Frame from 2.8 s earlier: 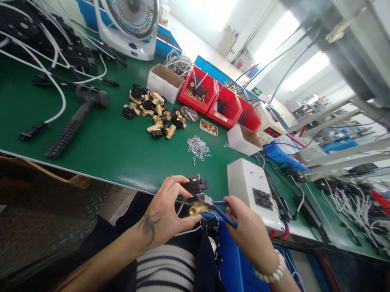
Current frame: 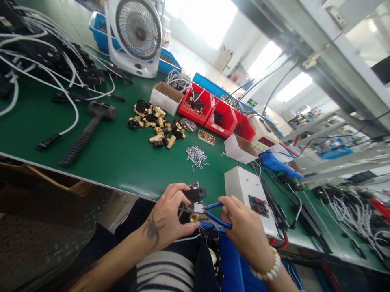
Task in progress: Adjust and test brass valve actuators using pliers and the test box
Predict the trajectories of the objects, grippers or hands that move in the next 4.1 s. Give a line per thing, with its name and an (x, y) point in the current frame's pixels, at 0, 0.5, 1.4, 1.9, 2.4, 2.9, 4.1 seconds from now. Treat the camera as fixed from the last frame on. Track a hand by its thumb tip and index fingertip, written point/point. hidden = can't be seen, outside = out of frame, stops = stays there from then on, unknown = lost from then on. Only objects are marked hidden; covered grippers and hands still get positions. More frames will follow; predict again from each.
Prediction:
black actuator with brass valve: (195, 201) (195, 198) (195, 198) (195, 198) (195, 198) (193, 195) (226, 208)
blue-handled pliers: (210, 212) (252, 209) (222, 207) (213, 207) (229, 207) (206, 198) hidden
left hand: (192, 216)/(188, 205) (192, 215)/(187, 203) (192, 215)/(187, 203) (192, 214)/(186, 203) (192, 215)/(186, 204) (192, 211)/(187, 195) (215, 209)/(223, 213)
right hand: (229, 208)/(221, 206) (236, 204)/(230, 200) (232, 206)/(224, 203) (231, 209)/(222, 205) (233, 205)/(225, 200) (203, 203)/(212, 192) (234, 209)/(234, 192)

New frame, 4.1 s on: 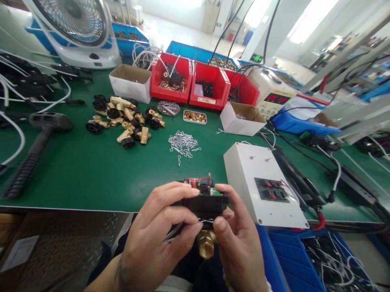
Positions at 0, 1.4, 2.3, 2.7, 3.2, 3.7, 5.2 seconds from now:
black actuator with brass valve: (205, 215) (164, 204) (164, 203) (163, 203) (167, 201) (173, 190) (167, 192)
blue-handled pliers: hidden (209, 221) (262, 212) (198, 215) (221, 192) (209, 189) (192, 198)
left hand: (191, 218)/(198, 225) (144, 183)/(162, 175) (146, 182)/(165, 175) (145, 181)/(164, 174) (147, 180)/(165, 173) (156, 181)/(165, 174) (170, 208)/(157, 199)
right hand: (216, 215)/(218, 186) (211, 213)/(204, 209) (220, 207)/(212, 205) (210, 212)/(202, 212) (193, 210)/(193, 181) (185, 201)/(188, 190) (213, 193)/(201, 190)

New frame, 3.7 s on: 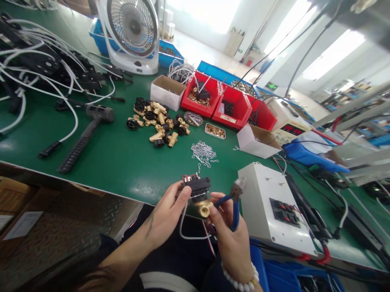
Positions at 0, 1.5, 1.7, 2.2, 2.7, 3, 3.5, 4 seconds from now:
black actuator with brass valve: (199, 195) (194, 195) (194, 195) (192, 193) (215, 204) (242, 226) (249, 231) (227, 220)
blue-handled pliers: (232, 200) (214, 206) (252, 206) (211, 204) hidden hidden hidden hidden
left hand: (189, 184)/(190, 179) (194, 210)/(186, 199) (192, 210)/(185, 200) (191, 209)/(184, 198) (215, 228)/(216, 207) (229, 227)/(236, 234) (236, 229)/(244, 243) (230, 231)/(221, 195)
right hand: (210, 207)/(210, 198) (235, 204)/(224, 199) (238, 200)/(230, 196) (227, 205)/(216, 199) (226, 204)/(223, 177) (255, 235)/(247, 186) (260, 236)/(250, 202) (244, 227)/(245, 189)

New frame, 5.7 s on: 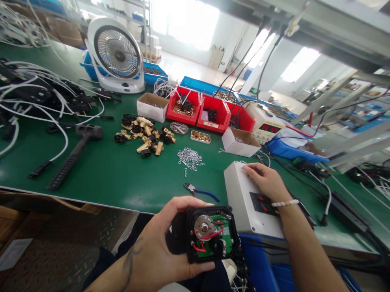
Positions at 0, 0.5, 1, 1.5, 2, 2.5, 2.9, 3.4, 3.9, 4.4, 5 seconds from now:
black actuator with brass valve: (209, 235) (199, 216) (198, 216) (198, 216) (197, 215) (194, 212) (194, 215) (194, 217) (193, 215) stops
left hand: (217, 266)/(202, 208) (190, 194)/(202, 193) (189, 195)/(200, 197) (188, 194)/(200, 197) (187, 193)/(198, 193) (179, 192)/(198, 195) (180, 195)/(196, 199) (179, 193)/(201, 205) (180, 193)/(198, 202) stops
right hand: (245, 167)/(243, 171) (246, 163)/(248, 173) (245, 163)/(248, 174) (245, 163)/(248, 174) (246, 163)/(248, 174) (250, 160)/(249, 175) (246, 162)/(245, 172) (245, 165)/(245, 172) (243, 169)/(245, 173) stops

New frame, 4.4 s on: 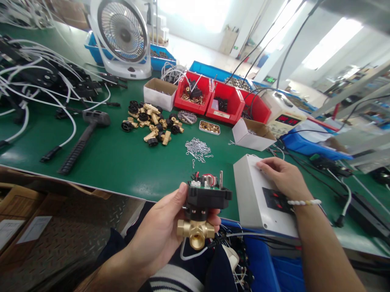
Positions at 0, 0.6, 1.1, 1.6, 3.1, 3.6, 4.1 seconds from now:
black actuator with brass valve: (203, 207) (203, 205) (203, 205) (180, 212) hidden (170, 172) (165, 199)
left hand: (191, 185)/(210, 196) (191, 186)/(209, 194) (189, 187)/(208, 194) (186, 196)/(211, 203) unknown

